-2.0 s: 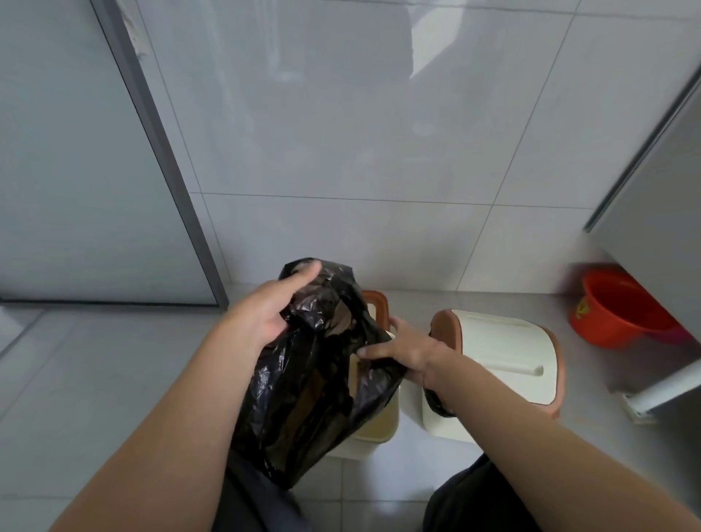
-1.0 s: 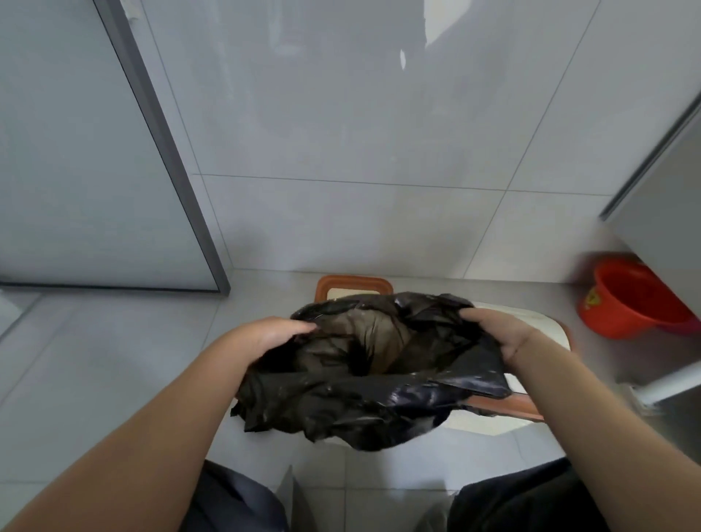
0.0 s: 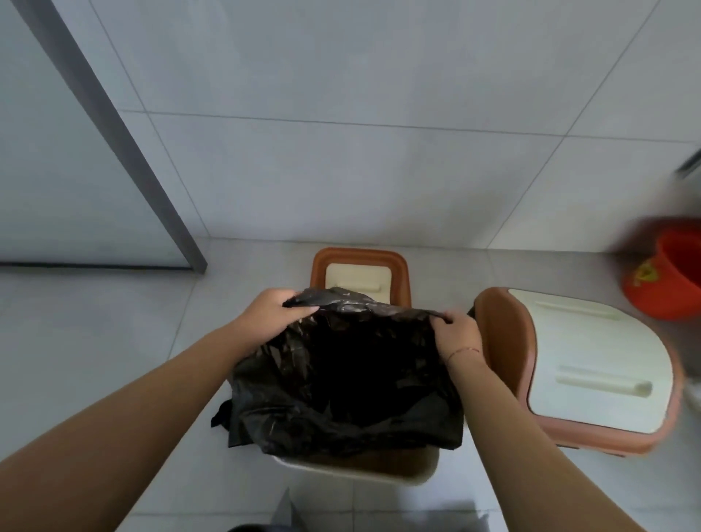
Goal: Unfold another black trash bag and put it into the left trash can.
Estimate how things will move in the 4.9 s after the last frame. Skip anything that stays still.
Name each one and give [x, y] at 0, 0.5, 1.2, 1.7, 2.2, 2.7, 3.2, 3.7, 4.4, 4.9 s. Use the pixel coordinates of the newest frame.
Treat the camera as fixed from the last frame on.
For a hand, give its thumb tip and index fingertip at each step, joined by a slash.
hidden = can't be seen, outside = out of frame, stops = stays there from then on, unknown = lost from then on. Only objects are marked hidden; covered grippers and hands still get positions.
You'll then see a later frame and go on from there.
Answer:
black trash bag: [350, 375] [348, 379] [346, 386] [357, 380] [355, 371] [348, 373] [358, 365] [358, 363] [358, 360] [348, 367]
left hand: [316, 307]/[317, 303] [287, 356]/[293, 358] [272, 383]/[251, 422] [296, 431]/[284, 433] [284, 442]/[280, 418] [296, 447]/[289, 444] [264, 428]/[273, 413] [306, 384]/[258, 378] [298, 398]/[268, 373] [275, 423]/[280, 413]
right hand: [435, 318]/[429, 320] [445, 341]/[427, 346] [416, 376]/[420, 401] [387, 394]/[443, 427] [415, 415]/[405, 410] [428, 416]/[422, 421] [441, 430]/[435, 434] [435, 431]/[423, 428] [424, 437]/[417, 429] [410, 436]/[415, 430]

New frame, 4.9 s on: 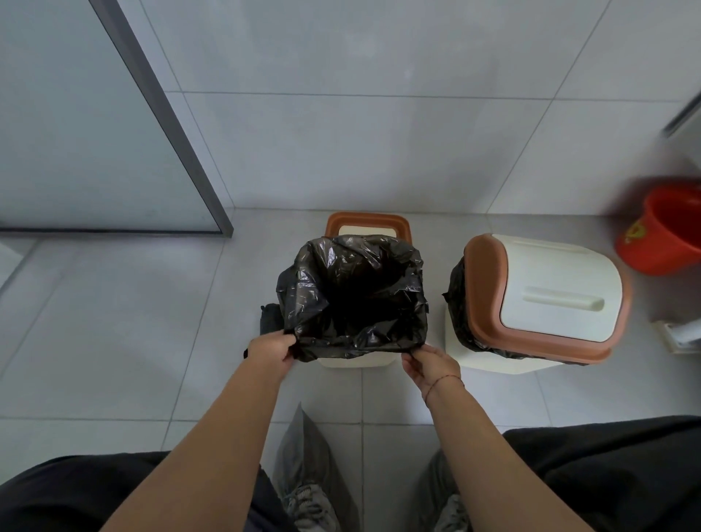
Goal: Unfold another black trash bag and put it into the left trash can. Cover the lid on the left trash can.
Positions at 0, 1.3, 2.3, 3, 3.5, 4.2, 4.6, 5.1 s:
black trash bag: [355, 297] [364, 314] [367, 323] [359, 324] [366, 319] [363, 345] stops
brown and cream swing lid: [368, 227] [368, 227] [368, 227] [368, 227] [368, 227] [365, 237] [365, 234] [363, 184]
left hand: [296, 341]/[301, 333] [309, 276]/[314, 267] [309, 251]/[314, 259] [320, 332]/[326, 314] [351, 296]/[362, 277] [318, 222]/[314, 230] [330, 210]/[347, 231] [292, 190]/[306, 176]
right hand: [406, 351]/[410, 345] [407, 270]/[410, 271] [352, 329]/[352, 314] [371, 341]/[358, 312] [353, 344]/[347, 331] [400, 215]/[413, 229] [410, 212]/[394, 227] [426, 191]/[411, 178]

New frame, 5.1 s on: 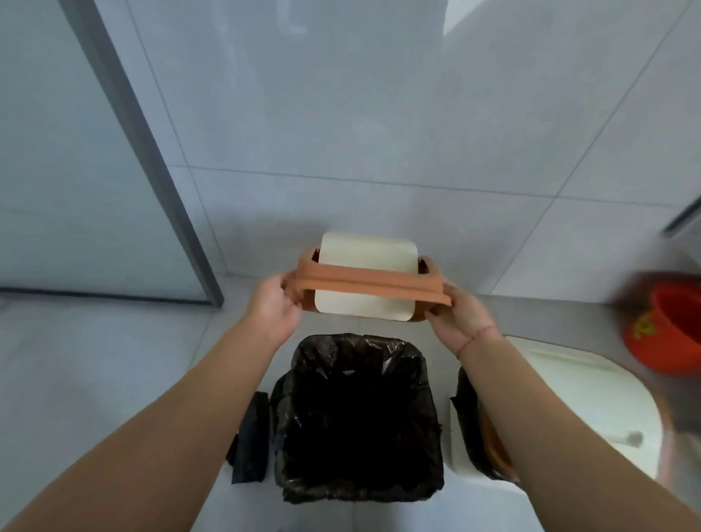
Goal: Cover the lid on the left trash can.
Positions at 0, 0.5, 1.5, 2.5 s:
brown and cream swing lid: [368, 277] [373, 354] [367, 401] [364, 409]
left hand: [292, 281]/[309, 268] [290, 385]/[304, 350] [295, 376]/[319, 391] [289, 408]/[293, 391]
right hand: [436, 290]/[420, 273] [457, 376]/[442, 356] [435, 413]/[425, 390] [437, 425]/[427, 404]

